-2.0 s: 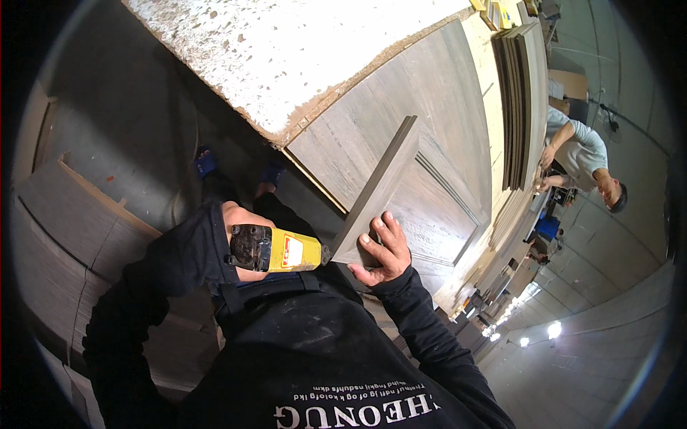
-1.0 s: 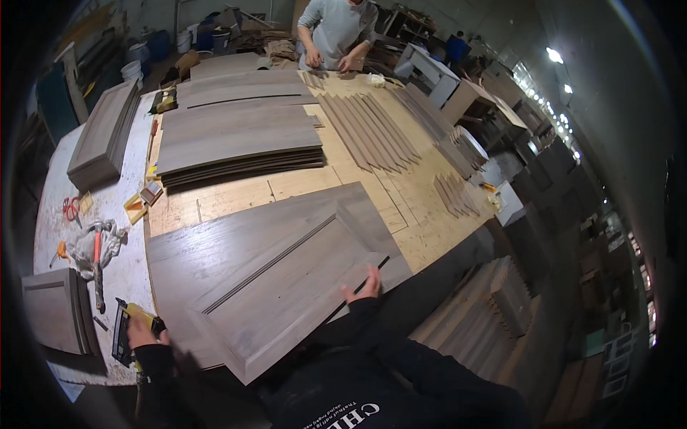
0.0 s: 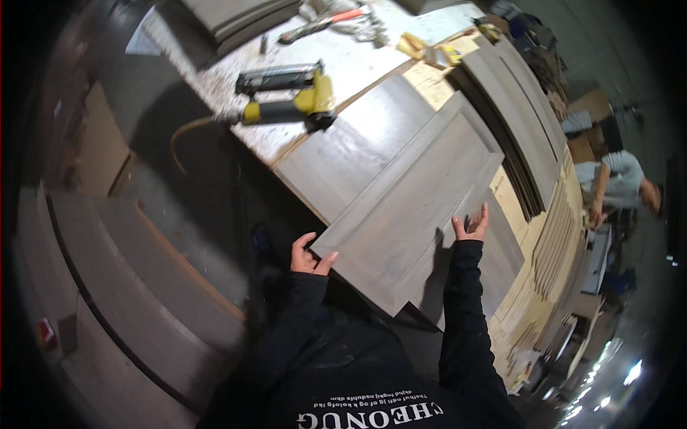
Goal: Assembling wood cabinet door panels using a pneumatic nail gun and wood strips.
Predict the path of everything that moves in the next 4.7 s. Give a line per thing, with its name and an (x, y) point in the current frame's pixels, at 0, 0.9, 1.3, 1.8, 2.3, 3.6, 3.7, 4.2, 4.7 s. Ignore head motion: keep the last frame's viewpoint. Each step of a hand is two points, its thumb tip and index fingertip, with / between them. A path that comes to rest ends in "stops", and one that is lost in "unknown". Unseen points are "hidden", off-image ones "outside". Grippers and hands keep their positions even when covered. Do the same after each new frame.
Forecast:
yellow pneumatic nail gun: (292, 101) (292, 101) (292, 101) (292, 101) (292, 101) (292, 101) (292, 101) (300, 97) (269, 223)
grey wood framed cabinet door: (413, 202) (401, 198) (399, 200) (396, 203) (397, 202) (412, 200) stops
left hand: (332, 256)/(311, 234) (315, 260)/(315, 250) (315, 270)/(316, 259) (317, 273)/(317, 262) (311, 265)/(302, 259) (310, 270)/(311, 262) (309, 272)/(310, 264) (300, 110)/(308, 83) (257, 237)/(265, 222)
right hand: (452, 219)/(480, 206) (341, 278)/(350, 246) (347, 288)/(358, 262) (348, 288)/(357, 265) (347, 286)/(356, 258) (345, 285)/(346, 252) (346, 285)/(347, 252) (345, 286)/(347, 254) (347, 290)/(349, 259)

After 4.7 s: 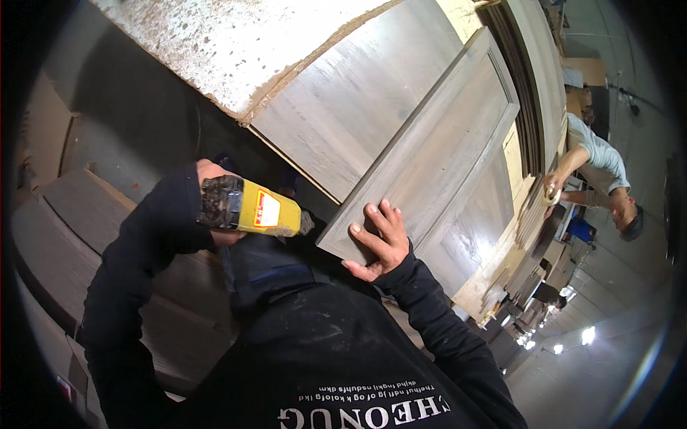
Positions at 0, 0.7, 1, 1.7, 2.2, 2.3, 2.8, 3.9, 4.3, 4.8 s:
yellow pneumatic nail gun: (253, 208) (273, 214) (273, 211) (303, 5) (313, 21) stops
grey wood framed cabinet door: (435, 156) (437, 155) (438, 155) (444, 152) (432, 143) (429, 142) (394, 130) (469, 204) (460, 216) (469, 236)
left hand: (242, 232)/(248, 205) (251, 235)/(256, 209) (259, 233)/(256, 212) (247, 79)/(284, 15) (304, 195)/(305, 171) (304, 197)/(305, 173) (310, 200)/(307, 195) (394, 12)/outside outside outside

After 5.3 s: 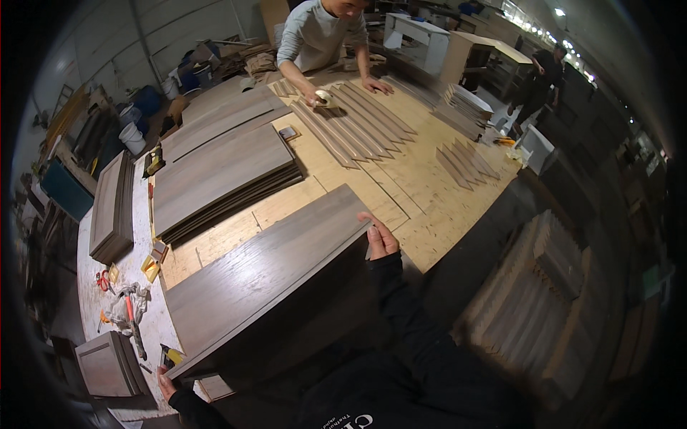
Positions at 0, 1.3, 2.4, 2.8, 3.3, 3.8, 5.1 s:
left hand: (157, 375)/(154, 367) (155, 375)/(157, 372) (167, 379)/(175, 372) (191, 403)/(190, 395) (223, 378)/(211, 372) (220, 379)/(213, 377) (219, 387)/(227, 394)
right hand: (371, 228)/(366, 216) (358, 222)/(358, 221) (371, 227)/(370, 219) (392, 267)/(397, 254) (373, 295)/(376, 272) (381, 291)/(385, 274) (393, 294)/(396, 293)

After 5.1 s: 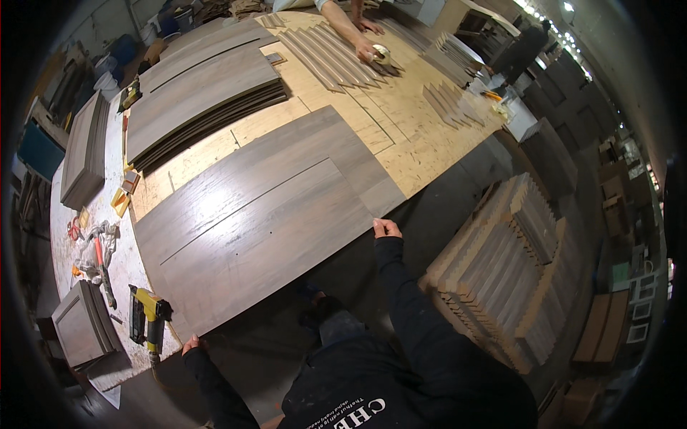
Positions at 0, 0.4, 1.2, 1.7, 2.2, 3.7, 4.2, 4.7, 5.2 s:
grey wood framed cabinet door: (270, 245) (266, 247) (265, 246) (246, 246) (256, 240) (264, 241) (266, 243) (255, 244) (257, 252)
left hand: (191, 331)/(200, 339) (201, 336)/(195, 337) (202, 334)/(196, 337) (201, 329)/(197, 332) (206, 321)/(209, 325) (207, 325)/(197, 325) (194, 324)/(200, 327) (208, 326)/(202, 327) (284, 311)/(277, 316)
right hand: (376, 221)/(377, 222) (376, 225)/(379, 219) (373, 226)/(379, 216) (377, 224)/(374, 217) (383, 210)/(384, 215) (369, 226)/(379, 212) (377, 216)/(378, 218) (382, 209)/(382, 208) (330, 193)/(327, 172)

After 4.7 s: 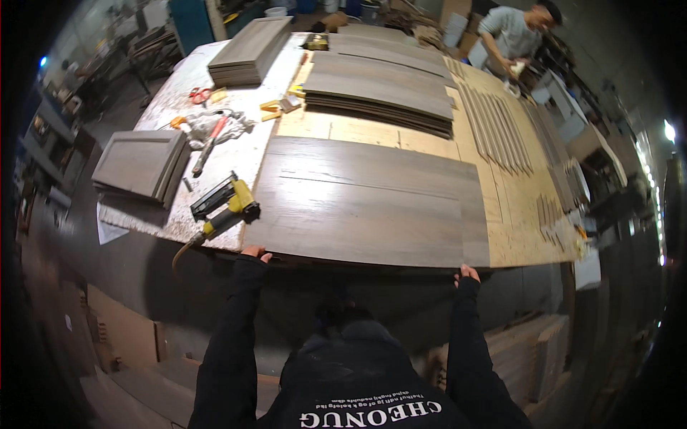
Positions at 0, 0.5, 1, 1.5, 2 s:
left hand: (268, 254)/(260, 251) (353, 285)/(340, 286) (376, 267)/(380, 274) (414, 270)/(412, 266) (391, 254)/(361, 260)
right hand: (462, 265)/(461, 265) (439, 227)/(446, 210) (394, 193)/(397, 188) (404, 192)/(406, 187) (376, 172)/(378, 163)

